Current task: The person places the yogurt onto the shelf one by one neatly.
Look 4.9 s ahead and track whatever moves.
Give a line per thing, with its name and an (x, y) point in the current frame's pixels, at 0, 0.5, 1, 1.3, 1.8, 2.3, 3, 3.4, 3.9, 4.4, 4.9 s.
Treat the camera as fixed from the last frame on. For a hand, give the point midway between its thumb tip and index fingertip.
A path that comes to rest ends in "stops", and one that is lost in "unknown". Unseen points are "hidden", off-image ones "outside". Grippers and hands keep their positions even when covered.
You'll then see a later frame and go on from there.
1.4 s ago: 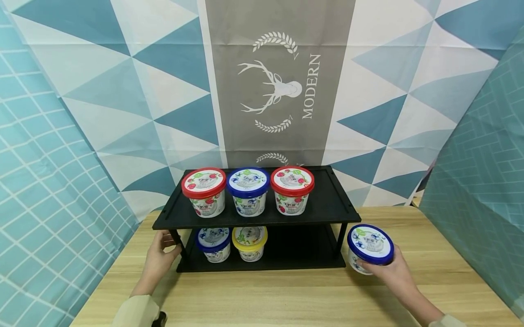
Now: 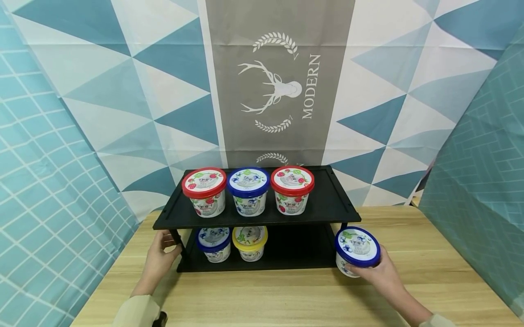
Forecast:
yogurt tub with blue lid: (356, 252) (350, 252) (343, 252) (339, 251) (333, 249) (329, 247) (323, 244) (318, 243) (310, 242) (306, 241) (301, 239)
right hand: (358, 255) (351, 255) (343, 255) (339, 253) (332, 251) (328, 248) (321, 245) (316, 243) (309, 241) (304, 240) (298, 238)

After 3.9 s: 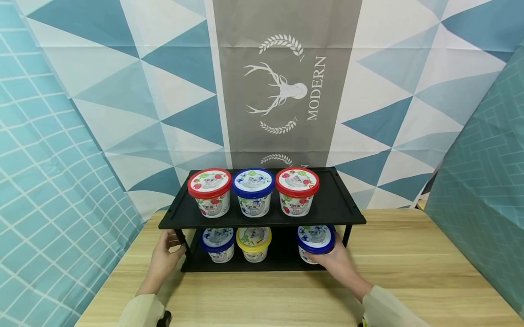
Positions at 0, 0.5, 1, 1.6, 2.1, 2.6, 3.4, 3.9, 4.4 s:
yogurt tub with blue lid: (314, 243) (310, 242) (305, 240) (299, 240) (296, 241) (293, 241) stops
right hand: (313, 242) (308, 241) (302, 239) (297, 240) (293, 241) (290, 240) stops

